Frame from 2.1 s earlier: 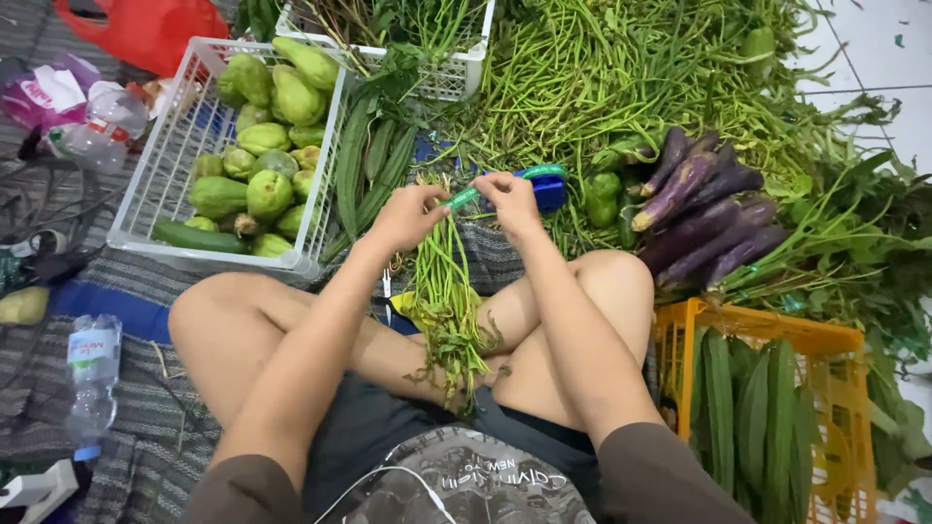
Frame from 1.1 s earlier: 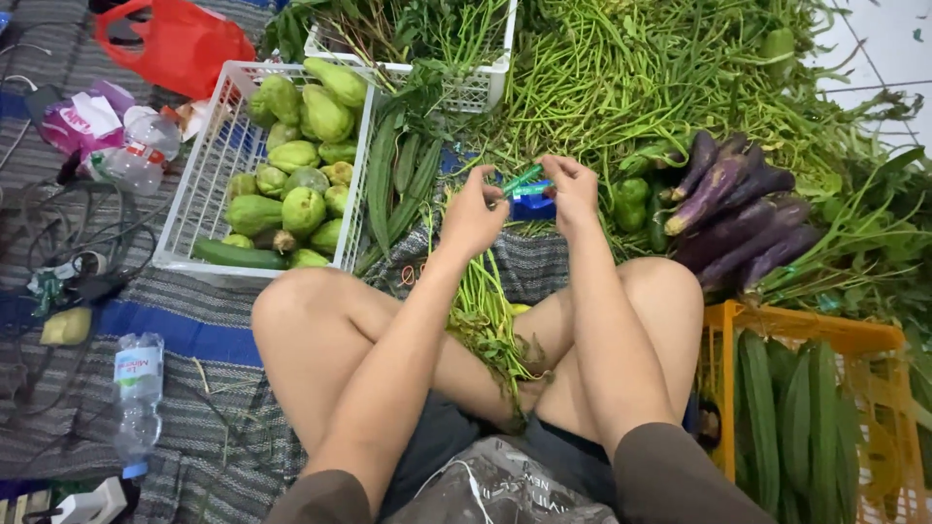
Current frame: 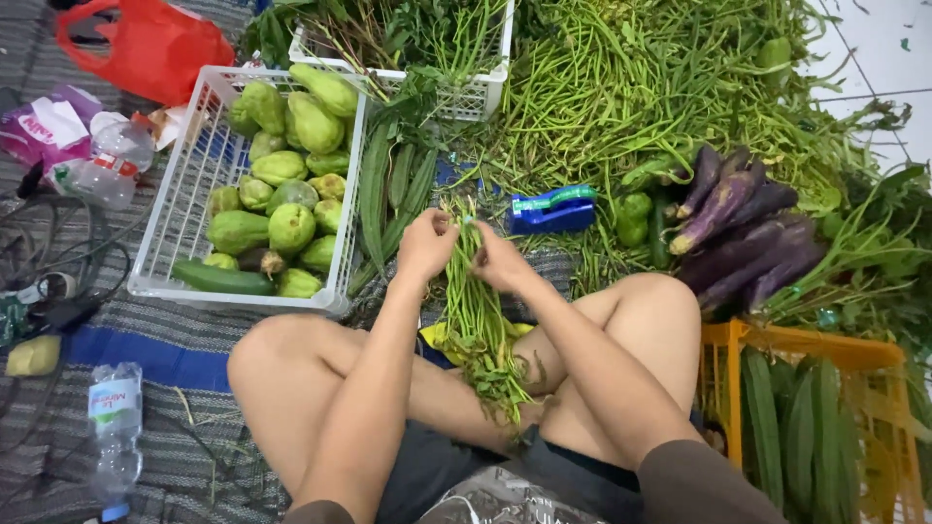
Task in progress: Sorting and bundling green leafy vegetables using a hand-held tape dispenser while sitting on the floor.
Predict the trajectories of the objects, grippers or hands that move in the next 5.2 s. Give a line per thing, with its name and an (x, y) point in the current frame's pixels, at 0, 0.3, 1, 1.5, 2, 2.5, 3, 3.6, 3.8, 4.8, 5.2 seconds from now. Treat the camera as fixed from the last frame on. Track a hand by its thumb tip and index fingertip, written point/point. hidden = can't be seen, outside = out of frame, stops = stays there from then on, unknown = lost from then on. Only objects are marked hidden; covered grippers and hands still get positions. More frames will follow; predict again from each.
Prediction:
bunch of green leafy stems: (475, 309) (472, 280) (456, 276) (394, 286) (419, 278) (415, 283) (428, 288) (429, 283) (435, 289) (371, 279) (349, 284)
strip of green tape: (466, 221) (492, 167) (488, 190) (488, 199) (485, 204) (483, 209) (480, 214) (467, 202) (461, 197) (440, 245) (491, 205)
left hand: (454, 228)/(446, 222) (453, 207)/(459, 225) (388, 184)/(410, 188) (364, 215)/(377, 218) (391, 225)/(406, 217) (375, 229)/(393, 221) (414, 239)/(427, 228) (405, 227)/(423, 222) (411, 231)/(427, 220) (275, 237)/(292, 234) (260, 239)/(272, 237)
right hand: (476, 271)/(474, 221) (476, 239)/(495, 172) (473, 248)/(489, 197) (480, 256)/(488, 207) (492, 229)/(530, 170) (441, 305)/(447, 233) (458, 270)/(479, 221) (461, 243)/(492, 186) (439, 263)/(462, 199) (467, 301)/(445, 237) (491, 259)/(491, 202)

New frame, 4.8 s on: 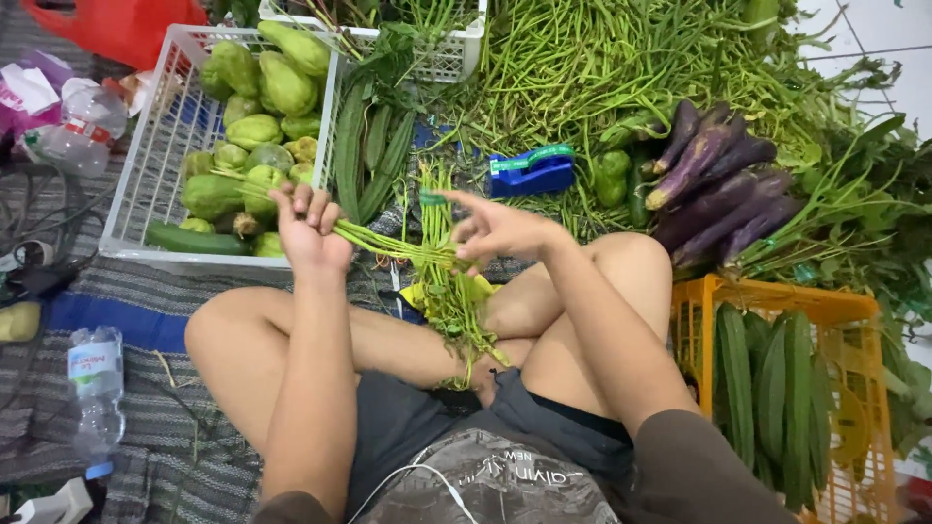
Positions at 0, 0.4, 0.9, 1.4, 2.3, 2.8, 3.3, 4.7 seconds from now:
bunch of green leafy stems: (364, 237) (342, 240) (423, 270) (426, 265) (432, 263) (434, 271) (431, 272) (327, 238)
strip of green tape: (431, 198) (484, 160) (464, 178) (486, 118) (455, 178) (457, 176) (479, 153) (440, 158)
left hand: (265, 192)/(282, 189) (250, 193)/(261, 190) (397, 201)/(400, 207) (403, 197)/(411, 199) (402, 195)/(416, 191) (403, 198)/(410, 196) (398, 199)/(408, 198) (221, 184)/(241, 179)
right hand: (459, 253)/(437, 191) (483, 215)/(484, 158) (459, 233)/(465, 183) (460, 197)/(478, 133) (446, 204)/(465, 173) (433, 242)/(453, 184) (460, 219)/(481, 162) (462, 233)/(443, 168)

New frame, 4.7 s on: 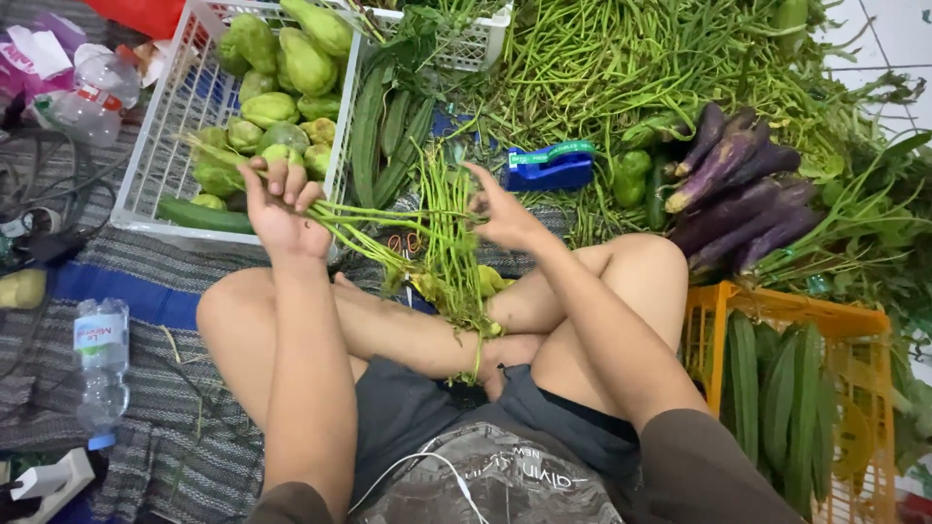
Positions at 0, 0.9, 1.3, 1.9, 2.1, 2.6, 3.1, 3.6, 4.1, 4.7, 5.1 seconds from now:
bunch of green leafy stems: (342, 229) (445, 267) (444, 262) (440, 259) (437, 254) (440, 257) (448, 257) stops
strip of green tape: (460, 153) (497, 131) (514, 121) (466, 166) (508, 157) (501, 140) (493, 151) (485, 162) (478, 171) (464, 177) (453, 181)
left hand: (239, 168)/(259, 164) (414, 187)/(422, 198) (413, 181)/(422, 195) (374, 177)/(389, 189) (381, 180)/(392, 187) (389, 179)/(400, 187) (404, 177)/(419, 194) (389, 177)/(405, 183) (390, 181)/(405, 187) (409, 175)/(418, 188) (427, 188)/(425, 185)
right hand: (477, 230)/(463, 163) (470, 223)/(486, 171) (472, 193)/(499, 130) (448, 221)/(471, 167) (474, 213)/(496, 165) (476, 197)/(506, 143) (440, 231)/(452, 159) (459, 206)/(478, 157) (463, 228)/(480, 179) (453, 206)/(489, 139) (445, 218)/(469, 154)

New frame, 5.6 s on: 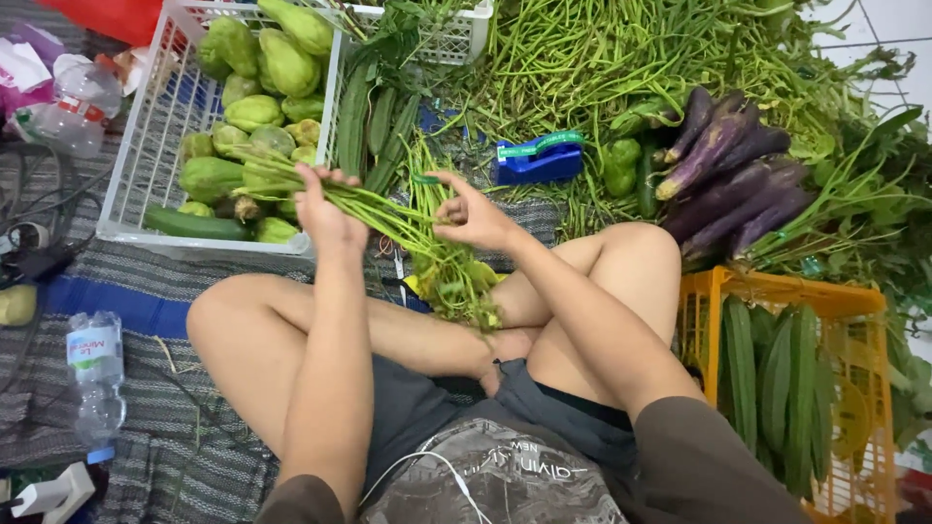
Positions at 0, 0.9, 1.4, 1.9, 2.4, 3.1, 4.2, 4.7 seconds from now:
bunch of green leafy stems: (390, 218) (427, 256) (432, 254) (425, 245) (420, 236) (427, 253) stops
strip of green tape: (428, 179) (467, 155) (465, 129) (542, 80) (454, 173) (481, 136) (402, 156) (457, 166)
left hand: (296, 166)/(316, 170) (383, 175)/(388, 190) (397, 180)/(396, 195) (383, 176)/(384, 175) (358, 169)/(364, 180) (375, 168)/(379, 178) (380, 174)/(385, 189) (378, 172)/(378, 194)
right hand: (437, 231)/(428, 171) (449, 208)/(463, 163) (470, 183)/(481, 131) (517, 139)/(550, 82) (460, 216)/(460, 168) (471, 182)/(494, 136) (428, 223)/(419, 161) (446, 227)/(455, 175)

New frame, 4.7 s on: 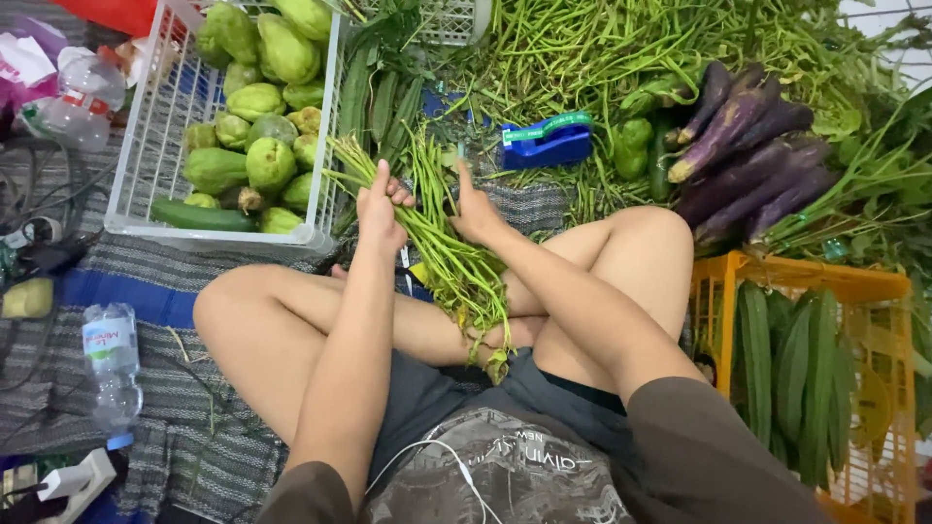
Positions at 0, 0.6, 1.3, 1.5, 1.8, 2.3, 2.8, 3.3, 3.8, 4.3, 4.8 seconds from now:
bunch of green leafy stems: (434, 247) (433, 255) (434, 237) (423, 227) (402, 218) (439, 247) (438, 246) (438, 251) (443, 252) (431, 234) (429, 240)
strip of green tape: (460, 151) (561, 80) hidden hidden hidden (490, 125) (503, 113) (518, 98) (536, 81) (452, 152) (454, 147)
left hand: (378, 160)/(379, 182) (392, 167)/(397, 172) (391, 158)/(393, 153) (355, 154)/(367, 153) (310, 164)/(342, 171) (380, 168)/(392, 181) (384, 178)/(386, 173) (388, 167)/(395, 163) (410, 170)/(418, 173) (375, 160)/(386, 162) (376, 161)/(386, 174)
right hand: (450, 215)/(459, 160) (518, 120)/(568, 66) (426, 203)/(432, 140) (419, 198)/(436, 136) (413, 244)/(417, 176) (469, 158)/(494, 131) (456, 221)/(461, 165) (491, 159)/(519, 106) (505, 137)/(537, 73) (455, 211)/(448, 145) (447, 216)/(458, 159)

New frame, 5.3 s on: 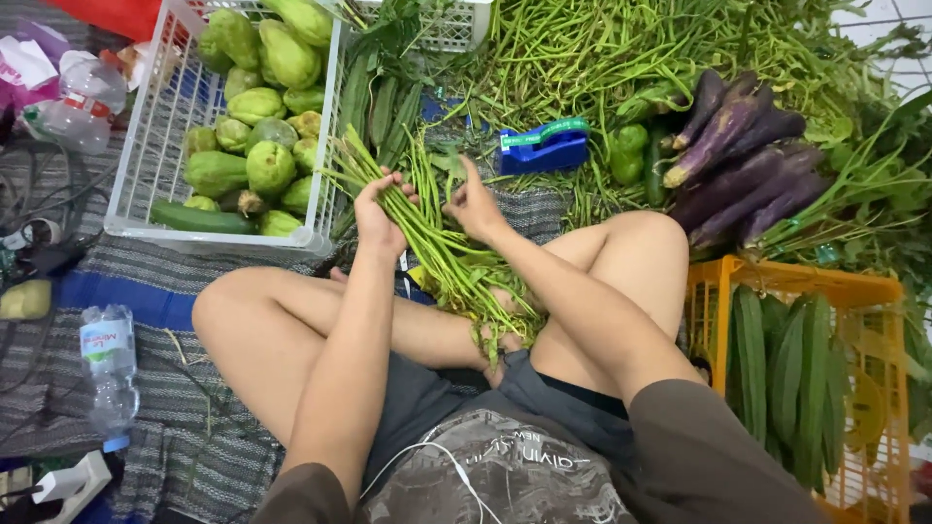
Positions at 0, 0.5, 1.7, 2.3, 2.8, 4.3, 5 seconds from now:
bunch of green leafy stems: (430, 242) (435, 242) (432, 247) (428, 257) (436, 253) (437, 256) (440, 260)
strip of green tape: (457, 156) (528, 81) (535, 77) (481, 113) (433, 145) (458, 156) (479, 137)
left hand: (384, 172)/(383, 171) (397, 165)/(414, 172) (389, 164)/(397, 184) (389, 172)/(401, 189) stops
right hand: (444, 205)/(460, 155) (472, 153)/(522, 83) (497, 133)/(547, 81) (567, 96)/(629, 50) (433, 218)/(441, 149) (430, 223)/(452, 169) (460, 189)/(475, 144)

